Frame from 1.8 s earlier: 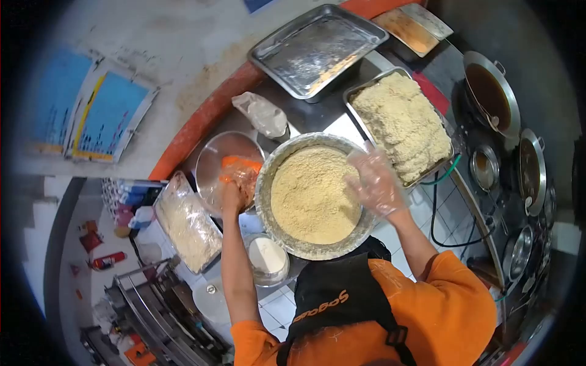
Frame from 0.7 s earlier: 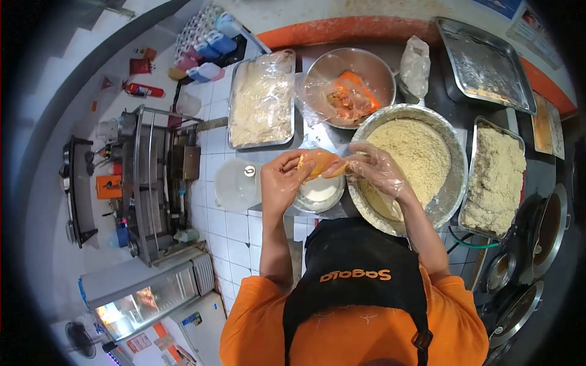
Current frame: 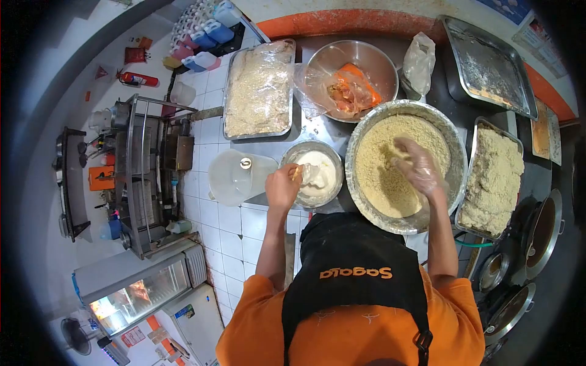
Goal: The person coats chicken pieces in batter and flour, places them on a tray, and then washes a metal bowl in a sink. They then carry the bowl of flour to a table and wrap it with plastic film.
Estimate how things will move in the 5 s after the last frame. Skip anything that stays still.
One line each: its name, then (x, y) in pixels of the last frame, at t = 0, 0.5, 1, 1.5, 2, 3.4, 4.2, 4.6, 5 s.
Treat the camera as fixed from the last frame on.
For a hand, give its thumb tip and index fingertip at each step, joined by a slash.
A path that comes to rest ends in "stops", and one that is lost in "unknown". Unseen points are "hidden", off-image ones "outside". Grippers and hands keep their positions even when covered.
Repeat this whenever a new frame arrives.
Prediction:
chicken piece: (309, 175) (308, 173) (304, 178) (382, 153) (384, 162) (394, 161) (395, 161) (413, 164) (421, 153)
left hand: (304, 171)/(299, 168) (303, 172)/(294, 171) (305, 178)/(297, 176) (373, 158)/(365, 149) (335, 167)/(328, 164) (311, 176)/(306, 174) (313, 174)/(309, 172) (307, 176)/(303, 174) (309, 174)/(305, 171)
right hand: (395, 160)/(398, 138) (394, 173)/(394, 155) (383, 182)/(381, 134) (415, 184)/(415, 180) (394, 177)/(404, 172) (402, 179)/(413, 156) (396, 164)/(399, 141) (406, 152)/(418, 151) (418, 144)/(420, 142)

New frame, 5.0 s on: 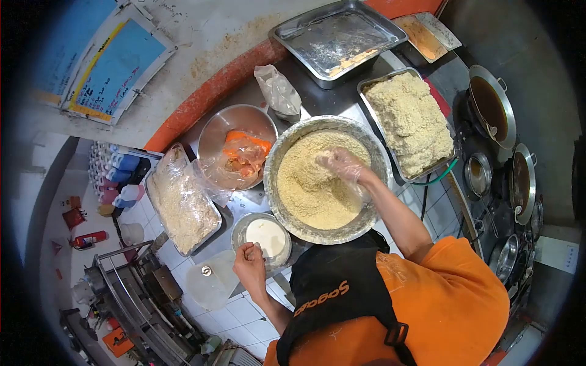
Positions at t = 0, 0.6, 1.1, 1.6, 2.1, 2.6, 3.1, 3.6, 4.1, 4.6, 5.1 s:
chicken piece: (327, 161) (397, 96) (391, 93) hidden hidden hidden hidden hidden hidden hidden hidden
chicken piece: hidden hidden hidden hidden (247, 154) (238, 163) (225, 182) (263, 211) (260, 240) (267, 240) (261, 239)
left hand: (255, 246)/(252, 245) (257, 246)/(253, 246) (256, 244)/(251, 242) (261, 159)/(254, 147) (254, 163)/(238, 158) (232, 163)/(229, 165) (220, 181)/(208, 169) (255, 222)/(244, 210) (257, 251)/(249, 243) (275, 242)/(270, 239) (256, 238)/(252, 238)
right hand: (315, 159)/(321, 152) (412, 89)/(409, 89) (388, 95)/(405, 86) (376, 151)/(384, 130) (390, 158)/(394, 150) (412, 175)/(412, 174) (430, 172)/(431, 173) (284, 219)/(270, 201) (269, 235)/(255, 218) (307, 184)/(298, 173) (309, 197)/(292, 176)

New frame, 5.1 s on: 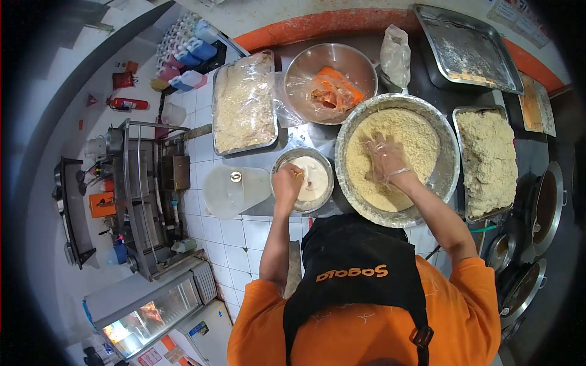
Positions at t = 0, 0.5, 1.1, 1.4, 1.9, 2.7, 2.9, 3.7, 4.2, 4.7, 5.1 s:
chicken piece: (304, 178) (297, 179) (386, 151) (386, 151) (394, 150) (401, 142) (390, 158) (396, 154) (398, 152) (404, 143) (468, 127)
left hand: (300, 174)/(296, 171) (289, 181)/(285, 179) (365, 157)/(358, 151) (347, 160)/(339, 153) (312, 178)/(306, 176) (300, 179)/(296, 176) stops
right hand: (372, 167)/(368, 138) (366, 182)/(355, 137) (413, 171)/(415, 167) (403, 174)/(412, 162) (388, 157)/(393, 142) (391, 154)/(398, 143) (388, 175)/(401, 152) (378, 188)/(389, 184) (395, 158)/(395, 136) (392, 149)/(401, 136) (471, 122)/(473, 122)

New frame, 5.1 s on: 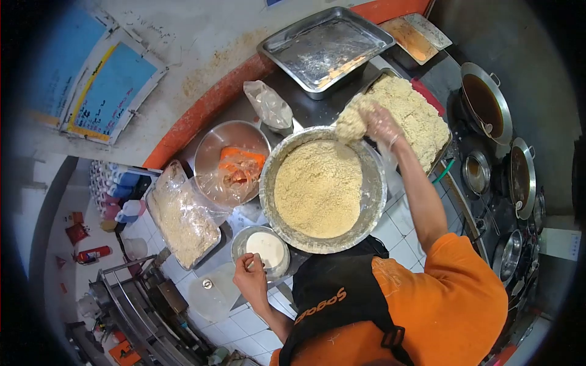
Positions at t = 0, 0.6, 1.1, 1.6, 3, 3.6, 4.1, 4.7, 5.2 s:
metal tray heaped with breaded chicken: (405, 122) (405, 122) (405, 122) (399, 126) (397, 127) (396, 132) (398, 130) (396, 127) (394, 125)
chicken piece: (353, 123) (377, 97) hidden hidden hidden hidden hidden hidden hidden
chicken piece: hidden hidden hidden hidden (222, 192) (235, 226) (238, 253) (252, 258) (239, 268)
left hand: (257, 256)/(252, 257) (254, 259)/(250, 259) (254, 257)/(250, 258) (228, 201)/(224, 194) (227, 195)/(219, 195) (247, 226)/(232, 228) (244, 251)/(227, 252) (259, 264)/(242, 261) (241, 265)/(228, 263)
right hand: (357, 112)/(363, 107) (383, 85)/(389, 85) (385, 89)/(401, 78) (433, 148)/(434, 142) (421, 180)/(419, 181) (404, 181)/(405, 180) (444, 144)/(445, 134) (410, 85)/(400, 79) (394, 62)/(393, 65)

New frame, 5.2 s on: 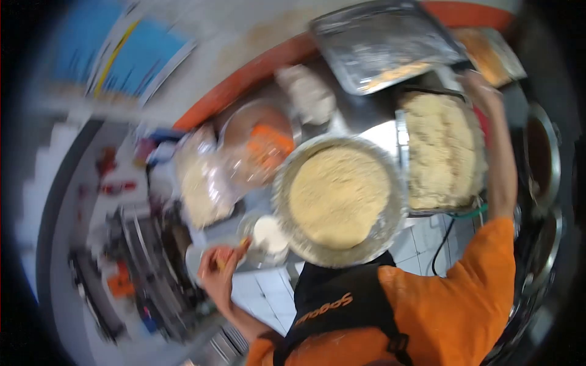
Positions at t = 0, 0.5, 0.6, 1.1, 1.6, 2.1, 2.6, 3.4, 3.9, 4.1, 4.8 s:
chicken piece: (233, 253) (242, 240) (247, 241) (249, 238) (274, 237) (270, 232) (254, 242) (320, 198) (330, 196) (328, 197) (322, 202)
left hand: (233, 254)/(222, 248) (227, 255)/(225, 240) (228, 259)/(227, 242) (235, 252)/(229, 246) (268, 240)/(265, 244) (257, 233)/(253, 238) (248, 250)/(241, 251) (278, 231)/(274, 234) (257, 250)/(257, 252) (252, 250)/(252, 251) (252, 250)/(252, 250)
right hand: (461, 79)/(460, 82) (272, 254)/(261, 215) (245, 263)/(238, 238) (273, 237)/(272, 226) (328, 203)/(329, 196) (321, 213)/(303, 186) (320, 227)/(293, 193) (346, 200)/(349, 196) (326, 208)/(327, 196) (329, 200)/(327, 181) (316, 217)/(321, 192)

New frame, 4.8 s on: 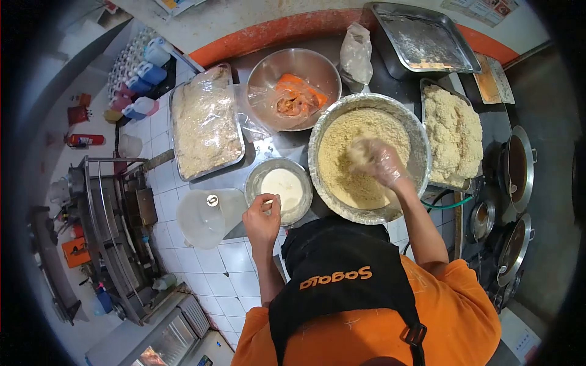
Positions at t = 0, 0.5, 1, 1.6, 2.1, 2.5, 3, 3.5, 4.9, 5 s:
chicken piece: (362, 153) (355, 167) (364, 161) (373, 155) (392, 145) (450, 149) (453, 147) hidden hidden hidden
chicken piece: hidden hidden hidden hidden hidden hidden hidden (297, 100) (281, 191) (284, 193)
left hand: (277, 198)/(273, 200) (279, 195)/(274, 197) (280, 194)/(275, 195) (282, 194)/(277, 193) (289, 191)/(283, 192) (294, 187)/(288, 188) (286, 118)/(282, 115) (302, 110)/(298, 108) (290, 194)/(288, 191) (294, 197)/(292, 195)
right hand: (357, 166)/(363, 142) (360, 184)/(369, 174) (364, 167)/(370, 157) (358, 150)/(374, 144) (407, 135)/(404, 138) (464, 145)/(460, 147) (461, 147)/(463, 145) (449, 174)/(450, 169) (362, 148)/(357, 141) (369, 146)/(365, 139)

